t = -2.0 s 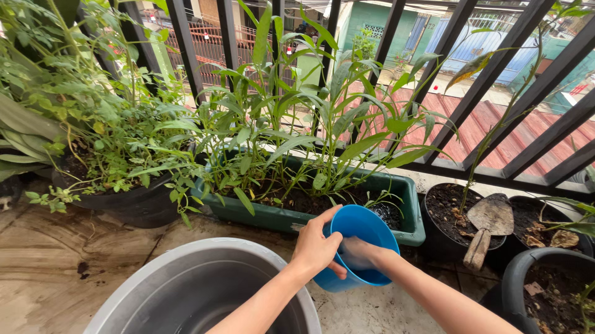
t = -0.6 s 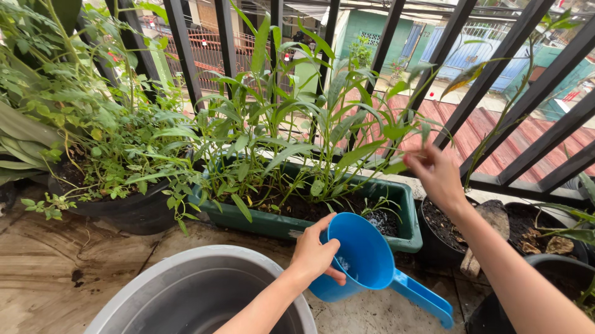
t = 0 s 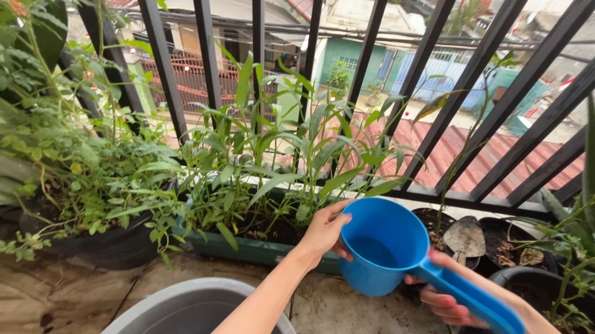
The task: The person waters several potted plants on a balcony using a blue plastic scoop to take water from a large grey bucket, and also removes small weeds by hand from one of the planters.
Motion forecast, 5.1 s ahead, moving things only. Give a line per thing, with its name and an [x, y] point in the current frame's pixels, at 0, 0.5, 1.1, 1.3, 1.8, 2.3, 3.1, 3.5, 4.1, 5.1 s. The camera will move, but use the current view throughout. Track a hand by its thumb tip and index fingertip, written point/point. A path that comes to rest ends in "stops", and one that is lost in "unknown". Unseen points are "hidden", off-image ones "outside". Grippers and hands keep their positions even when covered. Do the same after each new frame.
blue plastic water scoop: [384, 247] [442, 206] [379, 147] [345, 122] [283, 98] [240, 126] outside outside [282, 127] [264, 127]
left hand: [347, 217]/[355, 202] [347, 221]/[351, 213] [319, 194]/[320, 201] [310, 185]/[314, 196] [264, 161]/[270, 162] [225, 201]/[244, 216] [208, 329]/[208, 326] [216, 281]/[226, 290] [241, 169]/[252, 171] [253, 156]/[255, 161]
right hand: [437, 248]/[411, 290] [427, 241]/[432, 249] [365, 183]/[382, 199] [331, 161]/[357, 171] [279, 152]/[307, 146] [284, 157]/[317, 171] outside outside [294, 105]/[342, 114] [255, 118]/[284, 119]

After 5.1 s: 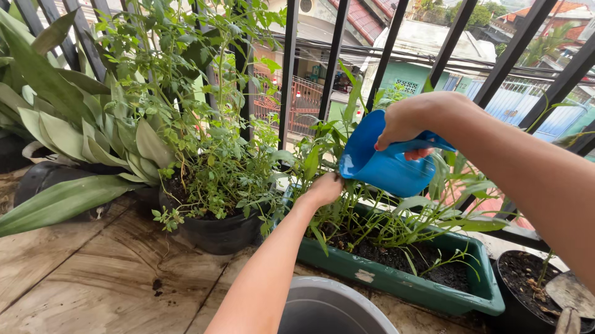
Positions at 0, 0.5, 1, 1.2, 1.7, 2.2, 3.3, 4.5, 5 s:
blue plastic water scoop: [386, 160] [378, 154] [404, 160] [434, 159] [469, 159] [405, 144] [383, 128] [379, 275] outside
left hand: [341, 179]/[340, 183] [333, 183]/[333, 182] [358, 185]/[355, 186] [391, 187]/[383, 185] [416, 192]/[413, 184] [372, 173]/[369, 172] [327, 157]/[324, 156] [333, 181]/[331, 207] [375, 275]/[374, 278]
right hand: [378, 149]/[410, 155] [369, 149]/[401, 152] [400, 156]/[434, 160] [434, 157]/[480, 161] [474, 163]/[514, 165] [413, 155]/[445, 156] [413, 132]/[432, 165] [439, 244]/[464, 261] [407, 327]/outside

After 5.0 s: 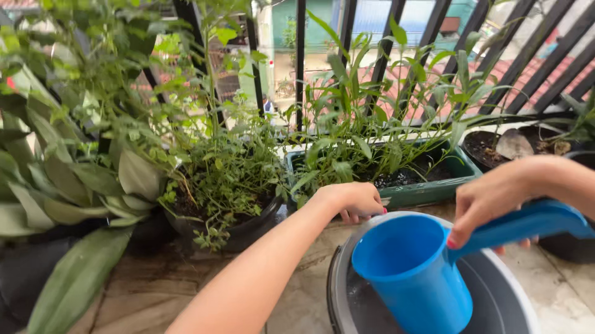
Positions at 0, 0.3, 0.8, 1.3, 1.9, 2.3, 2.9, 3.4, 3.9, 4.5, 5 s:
blue plastic water scoop: [414, 271] [383, 278] [388, 236] hidden hidden hidden hidden hidden hidden hidden hidden
left hand: [384, 212]/[379, 214] [367, 192]/[361, 174] [348, 172]/[329, 156] [342, 142]/[336, 140] [316, 150]/[314, 150] [345, 158]/[337, 138] [356, 153]/[345, 153] [361, 134]/[338, 114] [355, 124]/[349, 122] [352, 127]/[349, 120] [343, 126]/[344, 125]
right hand: [453, 243]/[489, 248] [400, 276]/[424, 271] [368, 167]/[363, 173] [344, 169]/[348, 163] [337, 175]/[343, 171] [378, 166]/[373, 170] [401, 155]/[394, 148] [388, 151]/[381, 141] [372, 126]/[367, 124] [354, 146]/[352, 143] [357, 142]/[351, 133]

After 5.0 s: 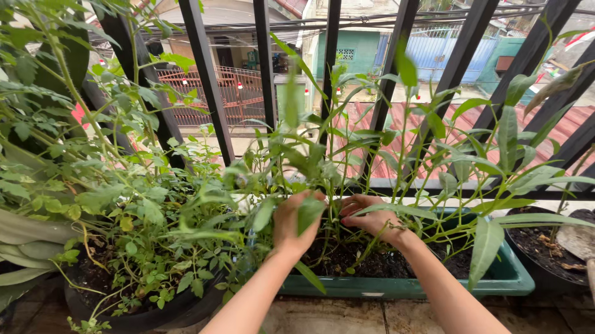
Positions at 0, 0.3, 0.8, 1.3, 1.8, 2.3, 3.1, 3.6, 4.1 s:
left hand: [319, 204]/[323, 202] [310, 207]/[314, 206] [309, 210]/[317, 208] [304, 212]/[310, 215] [309, 218]/[312, 222] [295, 238]/[294, 235] [304, 288]/[307, 273] [304, 304]/[317, 292] [320, 308]/[328, 299]
right hand: [344, 222]/[341, 206] [335, 210]/[349, 201] [332, 226]/[337, 217] [333, 235]/[324, 223] [366, 230]/[357, 223] [362, 229]/[352, 222] [326, 244]/[327, 237] [329, 229]/[317, 225] [321, 232]/[315, 232]

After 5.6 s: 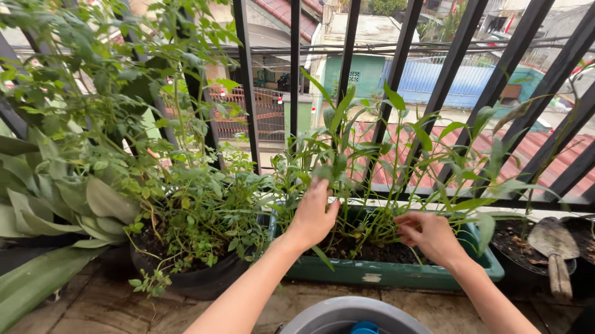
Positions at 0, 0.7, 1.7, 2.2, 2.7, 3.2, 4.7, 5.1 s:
left hand: [336, 202]/[330, 178] [327, 200]/[336, 157] [371, 237]/[373, 223] [373, 234]/[372, 230] [368, 230]/[365, 226] [354, 232]/[351, 231] [347, 236]/[341, 235] [339, 238]/[337, 231]
right hand: [402, 227]/[397, 220] [385, 262]/[364, 252] [377, 238]/[377, 233] [386, 233]/[384, 227] [374, 224]/[378, 222] [377, 208]/[378, 205] [351, 235]/[357, 231] [383, 221]/[378, 217]

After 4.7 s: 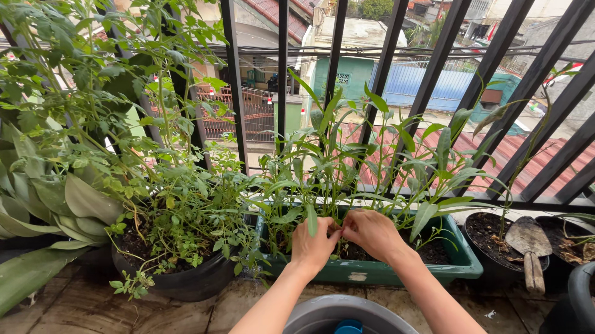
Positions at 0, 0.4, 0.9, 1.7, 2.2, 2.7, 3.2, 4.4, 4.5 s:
blue plastic water scoop: [349, 328] [349, 328] [349, 328] outside outside outside [393, 316] [498, 106] [477, 109]
left hand: [341, 231]/[335, 230] [333, 233]/[331, 227] [334, 238]/[333, 216] [299, 200]/[301, 179] [354, 324]/[349, 311] outside [374, 307]/[384, 301] [395, 186]/[400, 173] [384, 184]/[391, 171]
right hand: [345, 230]/[350, 226] [375, 217]/[370, 213] [375, 238]/[373, 236] [343, 259]/[332, 251] outside outside [457, 322]/outside [432, 149]/[429, 154] [415, 152]/[416, 154]

